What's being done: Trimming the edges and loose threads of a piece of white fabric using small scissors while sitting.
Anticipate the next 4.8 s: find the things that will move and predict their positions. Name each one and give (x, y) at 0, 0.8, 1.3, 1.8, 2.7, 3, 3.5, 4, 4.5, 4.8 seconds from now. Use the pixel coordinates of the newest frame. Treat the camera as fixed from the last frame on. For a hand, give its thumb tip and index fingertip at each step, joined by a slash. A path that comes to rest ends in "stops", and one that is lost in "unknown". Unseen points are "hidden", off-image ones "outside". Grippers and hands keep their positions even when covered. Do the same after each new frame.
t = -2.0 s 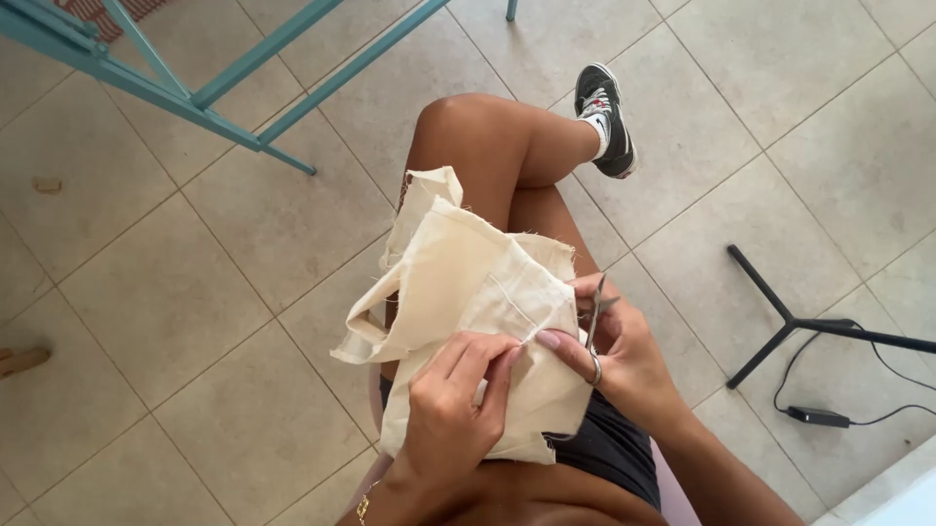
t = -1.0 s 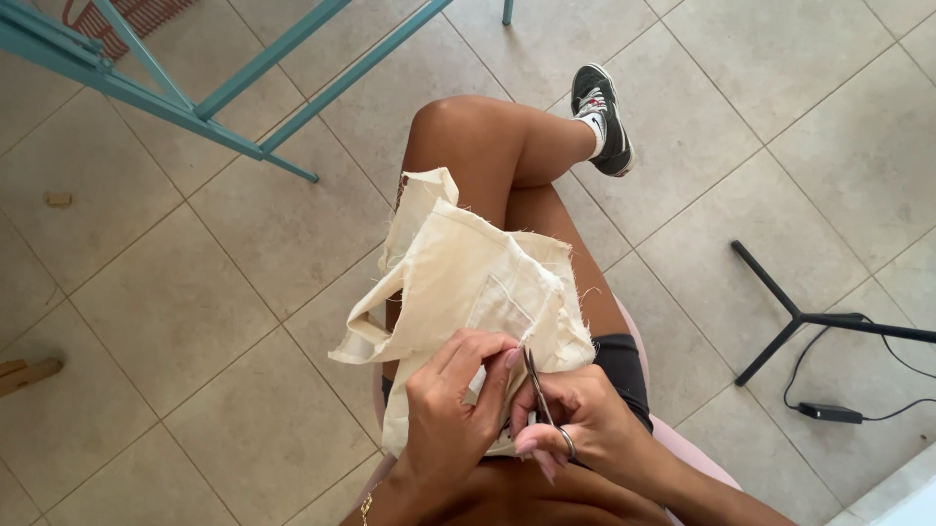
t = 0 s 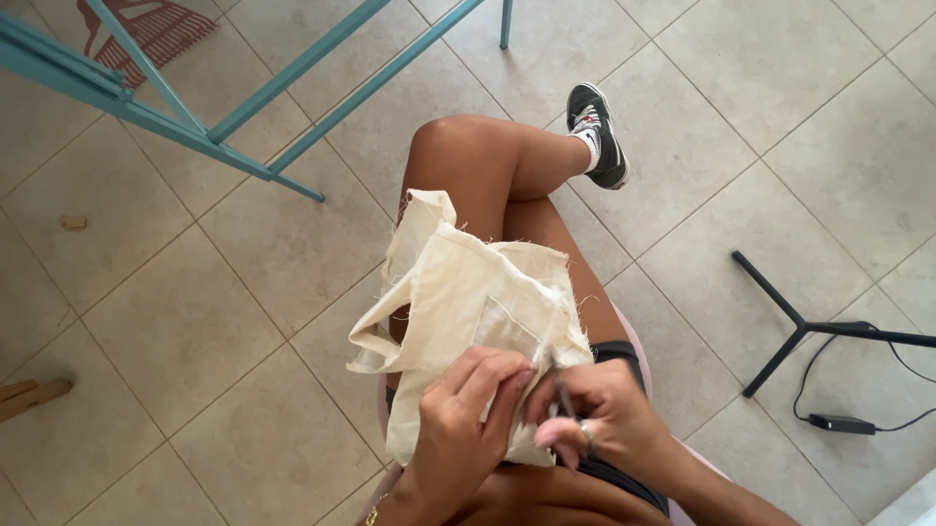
off-white fabric piece: (474, 311) (481, 321) (477, 323) (471, 330) (461, 340) (464, 341) (474, 333) (474, 339) (464, 346) (462, 348)
small metal scissors: (567, 406) (600, 345) (601, 364) (629, 290) (562, 434) (586, 425) (620, 344) (619, 370) (541, 451) (550, 446)
left hand: (523, 372)/(525, 369) (501, 368)/(504, 384) (523, 386)/(516, 408) (515, 408)/(521, 421) (525, 418)/(534, 431) (530, 417)/(539, 425) (494, 404)/(504, 409) (512, 409)/(506, 411) (505, 409)/(508, 429) (506, 410)/(514, 427)
right hand: (528, 437)/(539, 431) (551, 369)/(566, 375) (554, 391)/(596, 398) (580, 303)/(601, 269) (535, 509)/(552, 461) (540, 461)/(564, 451) (561, 359)/(562, 347) (557, 392)/(563, 370) outside/(538, 525) outside/(536, 512)

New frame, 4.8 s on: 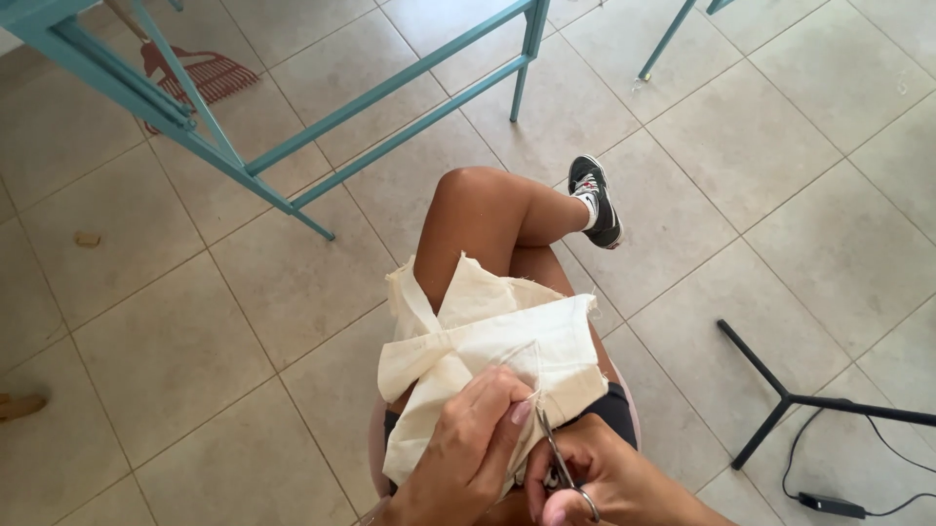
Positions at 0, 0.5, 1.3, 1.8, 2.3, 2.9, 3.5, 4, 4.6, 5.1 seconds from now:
small metal scissors: (556, 450) (560, 445) (597, 395) (621, 378) (749, 340) (568, 452) (570, 441) (574, 453) (576, 436) (607, 394)
left hand: (522, 403)/(527, 423) (532, 409)/(529, 431) (542, 415)/(535, 434) (521, 412)/(510, 411) (523, 405)/(528, 407) (533, 413)/(541, 419) (533, 417)/(538, 424) (528, 416)/(538, 420) (538, 423)/(544, 431) (530, 420)/(532, 436)
right hand: (533, 520)/(539, 517) (536, 501)/(544, 482) (557, 424)/(582, 404) (565, 387)/(586, 416) (689, 369)/(687, 369) (532, 525)/(556, 510) (528, 480)/(552, 483) (538, 522)/(559, 505) (537, 480)/(556, 484) (544, 407)/(591, 431)

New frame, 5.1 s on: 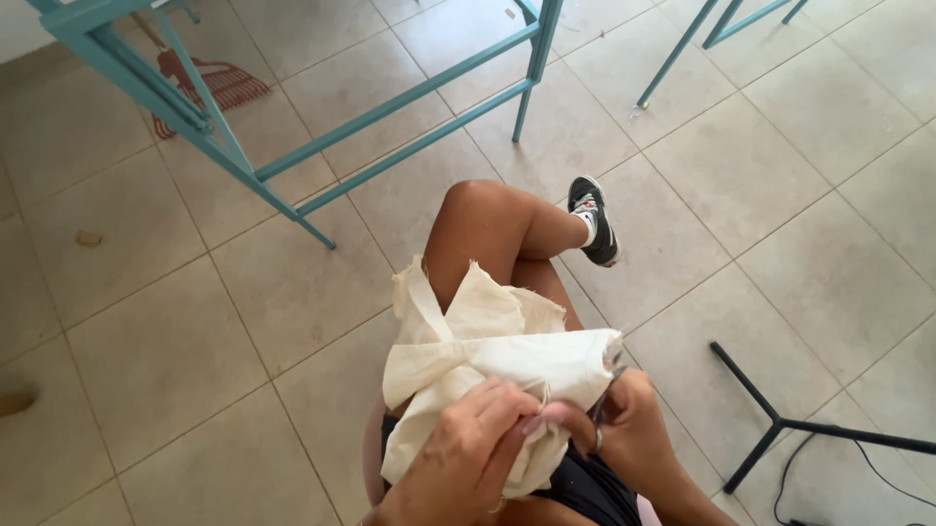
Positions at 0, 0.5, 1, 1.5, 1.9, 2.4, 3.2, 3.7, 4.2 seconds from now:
small metal scissors: (604, 397) (603, 403) (609, 402) (596, 404) (621, 395) (756, 378) (584, 475) (599, 483) (627, 410)
left hand: (531, 415)/(533, 432) (542, 433)/(522, 418) (522, 410)/(519, 425) (532, 417)/(518, 438) (541, 444)/(535, 455) (537, 429)/(529, 447) (540, 438)/(543, 451) (546, 439)/(547, 441) (536, 441)/(545, 439)
right hand: (543, 410)/(588, 434) (545, 410)/(569, 436) (559, 413)/(587, 452) (554, 426)/(563, 449) (568, 404)/(584, 429) (690, 405)/(676, 386) (546, 518)/(586, 475) (557, 505)/(572, 494) (561, 409)/(594, 410)

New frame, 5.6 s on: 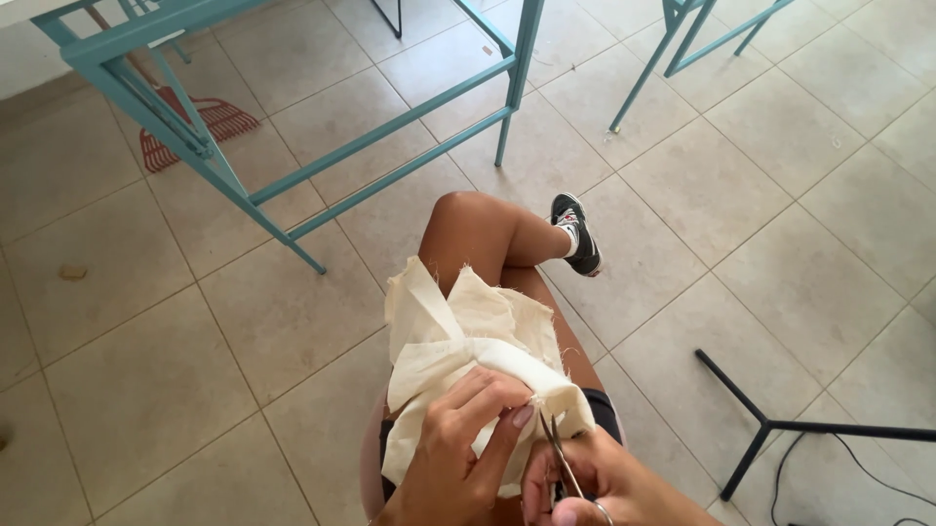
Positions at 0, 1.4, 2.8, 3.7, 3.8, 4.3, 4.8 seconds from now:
small metal scissors: (560, 456) (565, 463) (624, 407) (768, 425) (609, 483) (564, 442) (588, 446)
left hand: (523, 408)/(529, 419) (534, 425)/(538, 437) (548, 431)/(552, 434) (524, 404)/(534, 411) (527, 403)/(536, 407) (529, 404)/(540, 412) (543, 414)/(547, 421)
right hand: (558, 509)/(538, 517) (520, 511)/(527, 493) (570, 414)/(579, 412) (729, 432)/(689, 428) (552, 522)/(574, 473) (537, 487)/(580, 465) (546, 470)/(572, 455)

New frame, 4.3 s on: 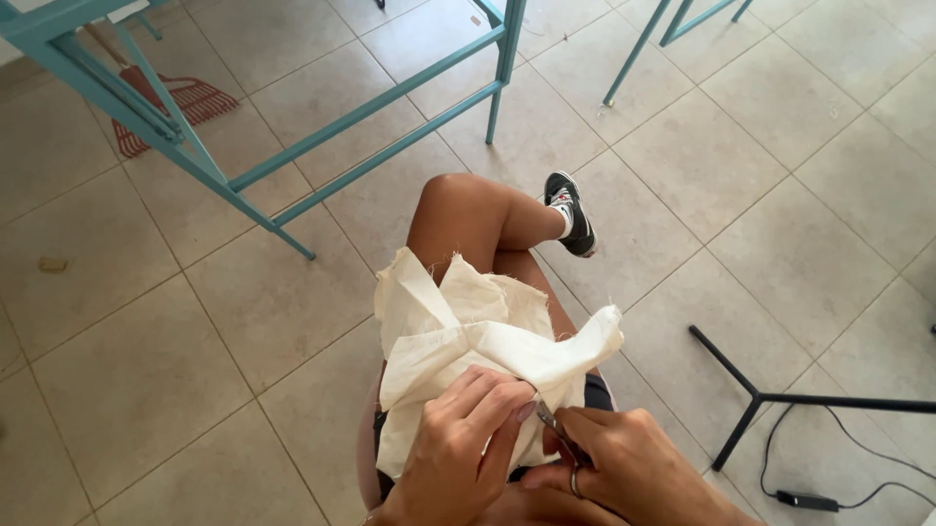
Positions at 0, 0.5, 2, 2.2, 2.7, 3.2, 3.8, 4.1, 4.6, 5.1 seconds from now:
small metal scissors: (557, 431) (582, 438) (547, 441) (549, 429) (572, 428) (644, 392) (646, 449) (544, 429) (552, 418) (646, 422)
left hand: (519, 401)/(531, 409) (534, 411)/(538, 418) (510, 403)/(528, 391) (515, 404)/(530, 392) (520, 410)/(537, 398) (502, 400)/(512, 396) (512, 403)/(518, 409) (512, 404)/(520, 406) (523, 407)/(527, 414) (516, 408)/(519, 413)
right hand: (530, 477)/(573, 454) (539, 463)/(566, 447) (506, 477)/(556, 451) (504, 472)/(558, 443) (521, 457)/(557, 445) (580, 384)/(596, 391) (567, 438)/(599, 432) (509, 479)/(543, 446) (518, 468)/(553, 447) (593, 465)/(584, 441)

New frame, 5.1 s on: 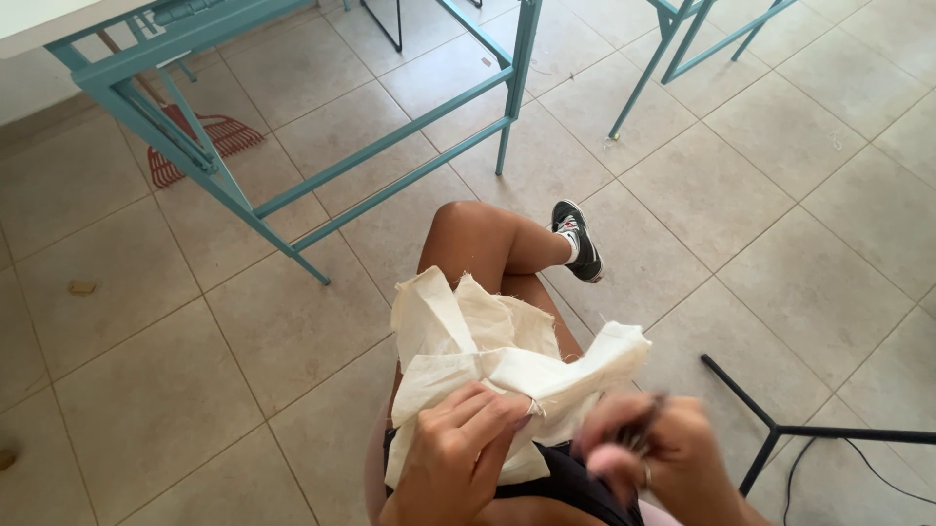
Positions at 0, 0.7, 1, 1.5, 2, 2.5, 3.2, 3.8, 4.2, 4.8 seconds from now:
off-white fabric piece: (488, 365) (478, 373) (482, 365) (484, 365) (485, 365) (485, 366) (487, 368) (485, 371) (484, 370) (529, 370)
small metal scissors: (643, 427) (605, 401) (603, 486) (551, 446) (552, 447) (555, 448) (560, 454) (563, 442) (606, 402) (677, 385)
left hand: (521, 414)/(524, 420) (519, 426)/(510, 416) (505, 406)/(512, 408) (508, 406)/(516, 409) (510, 407)/(517, 410) (520, 417)/(521, 424) (517, 415)/(528, 411) (528, 426)/(541, 427) (531, 425)/(536, 426) (491, 389)/(511, 354)
right hand: (593, 466)/(587, 447) (544, 409)/(565, 421) (558, 519)/(582, 503) (530, 509)/(558, 508) (529, 510)/(561, 511) (533, 509)/(559, 504) (542, 521)/(555, 518) (541, 502)/(561, 507) (551, 416)/(565, 405) (632, 409)/(625, 422)

